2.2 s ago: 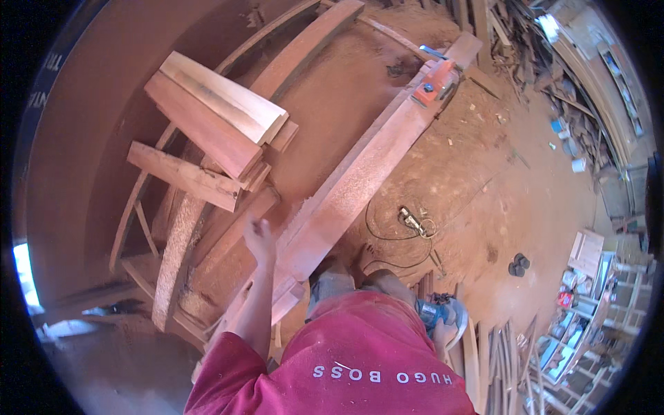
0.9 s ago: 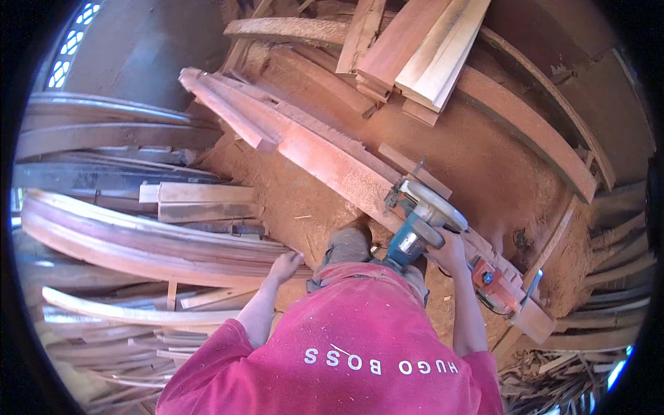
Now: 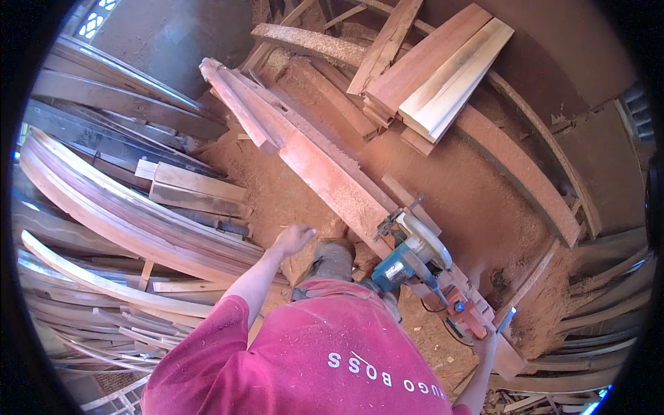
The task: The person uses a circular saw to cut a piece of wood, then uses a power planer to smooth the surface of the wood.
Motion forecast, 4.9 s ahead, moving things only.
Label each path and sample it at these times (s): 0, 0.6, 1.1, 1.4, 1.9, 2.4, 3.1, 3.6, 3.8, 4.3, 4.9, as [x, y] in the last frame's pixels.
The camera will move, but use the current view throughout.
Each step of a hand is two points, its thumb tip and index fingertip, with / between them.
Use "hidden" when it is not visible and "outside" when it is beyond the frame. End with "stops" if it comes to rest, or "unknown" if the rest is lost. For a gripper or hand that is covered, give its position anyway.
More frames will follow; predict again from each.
orange power planer: [467, 315] [416, 372] [426, 249] [376, 152] [368, 140] [359, 137] [277, 132] [279, 136] [251, 110] [226, 80] [283, 139]
reddish wooden plank: [245, 109] [228, 98] [226, 127] [226, 116] [198, 72] [226, 86] [263, 120] stops
left hand: [313, 233]/[310, 233] [283, 135]/[261, 142] [265, 174]/[266, 168] [245, 161]/[249, 153] [172, 90]/[182, 84] [194, 106]/[207, 103] [261, 168]/[275, 171] [262, 165]/[277, 171] [273, 166]/[279, 169] [270, 166]/[279, 168] [310, 208]/[319, 205]
right hand: [470, 337]/[478, 331] [427, 359]/[431, 361] [440, 276]/[441, 275] [402, 168]/[417, 162] [391, 154]/[404, 144] [384, 150]/[394, 146] [298, 137]/[301, 150] [291, 146]/[298, 154] [264, 117]/[271, 118] [232, 77]/[239, 85] [292, 147]/[301, 158]

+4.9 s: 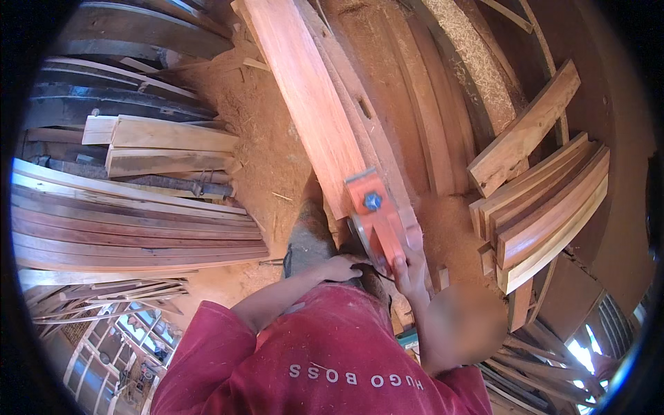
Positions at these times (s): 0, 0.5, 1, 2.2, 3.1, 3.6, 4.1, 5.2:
orange power planer: [381, 226] [310, 59] outside [371, 189] outside [340, 142] [368, 197] outside
left hand: [360, 273]/[365, 262] [339, 254]/[343, 244] [263, 162]/[263, 163] [252, 222]/[247, 222] [234, 137]/[237, 145] [242, 207]/[240, 205] [251, 234]/[248, 231] [232, 141]/[232, 148]
right hand: [394, 256]/[388, 251] [317, 51]/[323, 74] outside [385, 215]/[381, 217] outside [363, 151]/[364, 140] [378, 218]/[377, 222] outside

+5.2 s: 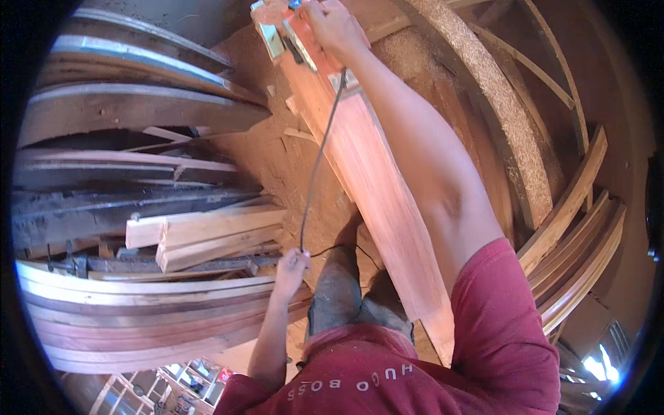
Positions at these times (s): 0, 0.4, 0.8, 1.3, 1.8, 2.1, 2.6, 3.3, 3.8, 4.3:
orange power planer: [314, 39] [399, 266] [419, 332] [356, 204] [378, 234] [424, 332] [441, 335] [416, 294] [329, 126] [329, 113]
reddish wooden plank: [368, 182] [368, 182] [368, 182] [368, 182] [368, 182] [368, 182] [407, 209] [391, 197] stops
left hand: [307, 254]/[307, 260] [297, 301]/[297, 300] [325, 321]/[322, 319] [310, 304]/[311, 304] [313, 296]/[315, 297] [357, 275]/[358, 268] [399, 259]/[391, 248] [405, 333]/[412, 324] [360, 273]/[357, 268] [319, 263]/[319, 266]
right hand: [307, 6]/[317, 11] [403, 274]/[401, 254] [423, 357]/[423, 346] [356, 197]/[357, 187] [382, 221]/[380, 223] [429, 353]/[429, 339] [444, 357]/[440, 349] [421, 317]/[422, 299] [320, 108]/[335, 120] [319, 84]/[324, 84]

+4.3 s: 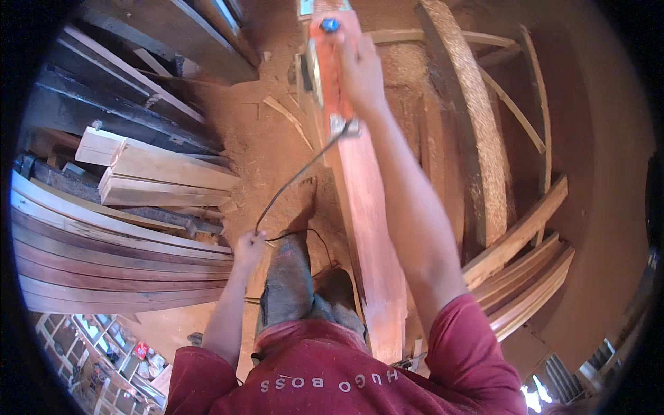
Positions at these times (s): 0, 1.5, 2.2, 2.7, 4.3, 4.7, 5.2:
orange power planer: [335, 71] [331, 73] [368, 248] [376, 309] [349, 145] [377, 327] [366, 249]
left hand: [264, 236]/[262, 240] [265, 235]/[264, 240] [257, 272]/[257, 271] [274, 298]/[270, 294] [254, 253]/[254, 257] [291, 308]/[287, 303] [264, 287]/[262, 286]
right hand: [340, 40]/[338, 47] [332, 56]/[333, 78] [378, 252]/[373, 236] [378, 328]/[374, 318] [349, 130]/[347, 132] [381, 350]/[378, 342] [369, 269]/[367, 253]

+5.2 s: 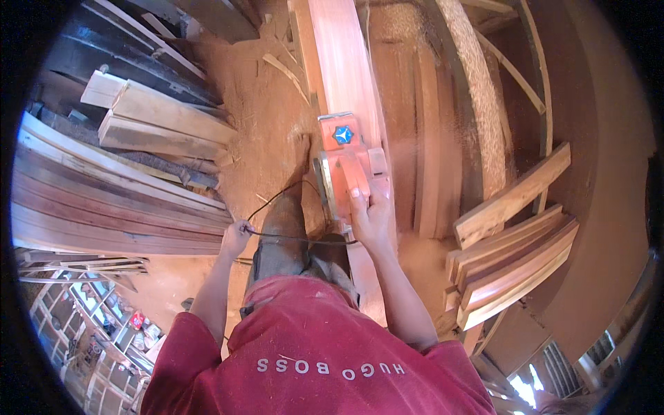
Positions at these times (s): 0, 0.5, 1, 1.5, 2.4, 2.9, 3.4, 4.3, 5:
orange power planer: [350, 171] [326, 23] outside [359, 216] [343, 125] [328, 10] outside [384, 256] [387, 253]
left hand: [251, 229]/[249, 229] [247, 173]/[245, 176] [260, 132]/[262, 139] [259, 223]/[258, 220] [246, 209]/[246, 207] [253, 166]/[251, 169] [261, 132]/[262, 133] [281, 255]/[276, 248] [270, 250]/[268, 245]
right hand: [351, 191]/[352, 179] [326, 22]/[326, 33] outside [362, 244]/[360, 229] [348, 130]/[348, 135] outside/[333, 22] outside [395, 280]/[390, 270] [394, 277]/[390, 263]

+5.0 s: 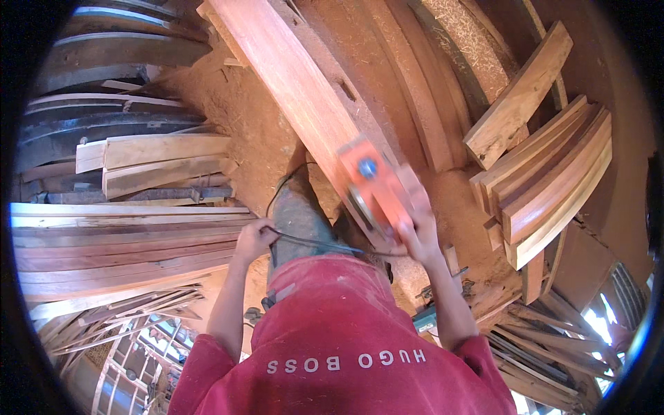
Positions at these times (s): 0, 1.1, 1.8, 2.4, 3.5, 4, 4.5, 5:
orange power planer: [381, 196] outside outside [412, 345] [376, 388] [454, 343] [488, 312] [489, 301]
reddish wooden plank: [301, 93] [301, 93] [301, 93] [279, 68] [293, 93] [284, 66] [289, 89] [182, 25]
left hand: [275, 233]/[272, 229] [224, 179]/[223, 180] [229, 103]/[224, 105] [254, 8]/[213, 7] [279, 128]/[342, 142] [302, 142]/[291, 131] [296, 185]/[308, 181] [109, 264]/[104, 207]
right hand: [396, 223]/[392, 208] outside/[252, 1] outside [425, 390]/[428, 361] outside/[382, 403] [472, 376]/[463, 355] [515, 337]/[499, 319] [520, 325]/[503, 306]

